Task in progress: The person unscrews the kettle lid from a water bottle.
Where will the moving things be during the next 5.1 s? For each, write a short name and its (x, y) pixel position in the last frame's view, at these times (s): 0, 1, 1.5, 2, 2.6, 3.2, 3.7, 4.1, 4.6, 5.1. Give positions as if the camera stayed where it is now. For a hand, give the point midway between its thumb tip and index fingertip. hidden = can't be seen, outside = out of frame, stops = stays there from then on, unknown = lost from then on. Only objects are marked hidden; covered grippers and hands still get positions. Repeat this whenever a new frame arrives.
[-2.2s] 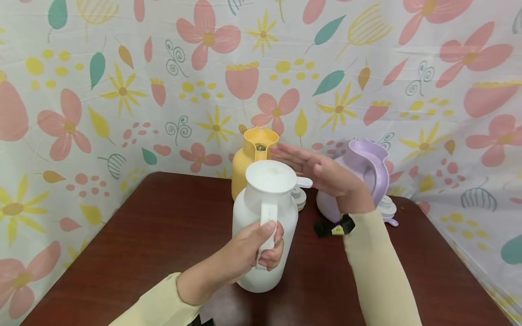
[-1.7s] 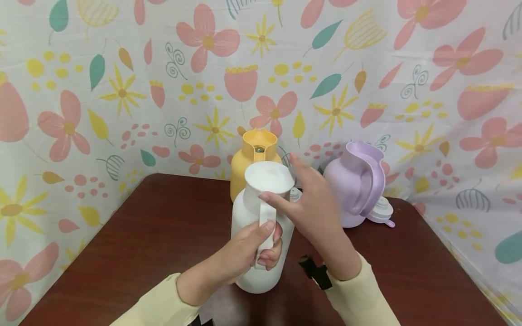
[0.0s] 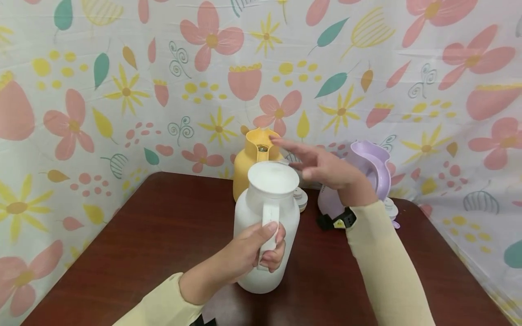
right hand: (289, 156) (281, 176) (281, 176) (283, 177) (283, 169) (291, 171) (283, 172) stops

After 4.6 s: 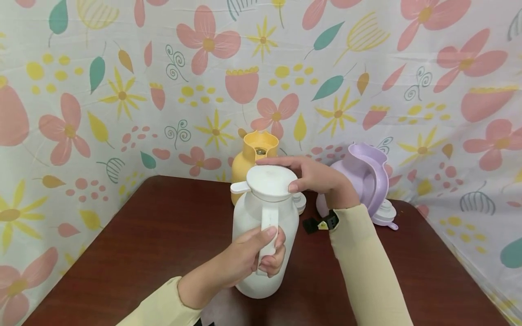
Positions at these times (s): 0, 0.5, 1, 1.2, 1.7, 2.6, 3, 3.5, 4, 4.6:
right hand: (281, 176) (279, 176) (286, 166) (285, 174) (278, 177) (276, 181) (279, 171) (293, 169) (287, 179) (286, 177)

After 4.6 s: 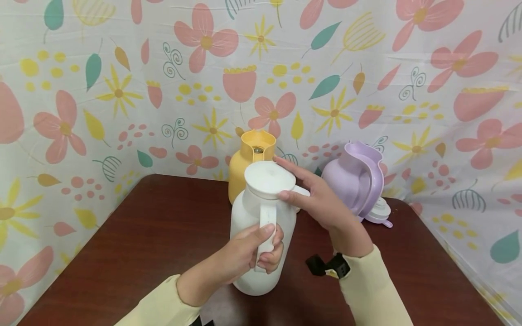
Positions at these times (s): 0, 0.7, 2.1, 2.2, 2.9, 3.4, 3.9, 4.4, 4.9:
right hand: (284, 175) (282, 174) (280, 175) (280, 175) (276, 175) (282, 170) (288, 162) (279, 172) (277, 172)

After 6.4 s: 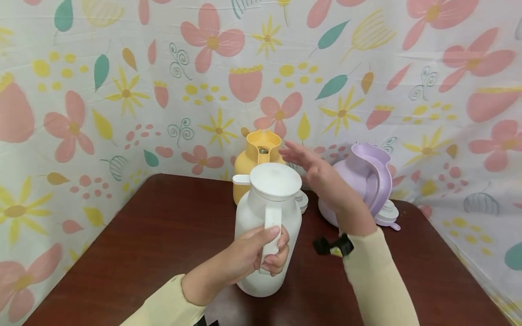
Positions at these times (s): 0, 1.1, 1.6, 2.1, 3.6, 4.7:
right hand: (300, 156) (278, 176) (283, 177) (283, 157) (298, 179) (301, 166)

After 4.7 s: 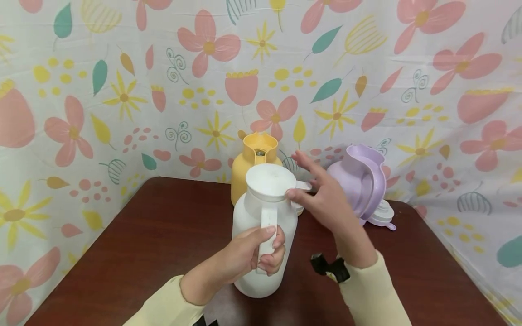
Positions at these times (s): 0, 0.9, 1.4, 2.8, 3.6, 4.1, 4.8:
white kettle lid: (271, 180) (271, 181) (271, 180) (273, 175) (277, 168) (294, 170) (320, 188)
right hand: (295, 167) (283, 181) (282, 180) (284, 173) (288, 165) (307, 166) (335, 182)

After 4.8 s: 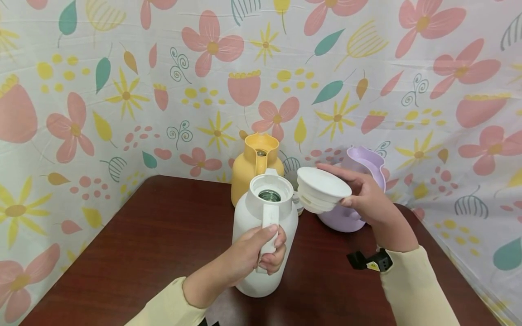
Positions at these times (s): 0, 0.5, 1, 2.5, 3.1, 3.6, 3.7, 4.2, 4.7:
white kettle lid: (322, 188) (324, 205) (327, 227) (309, 277) stops
right hand: (337, 182) (338, 197) (339, 217) (319, 270) (319, 268) (327, 271) (329, 271) (325, 279) (319, 280)

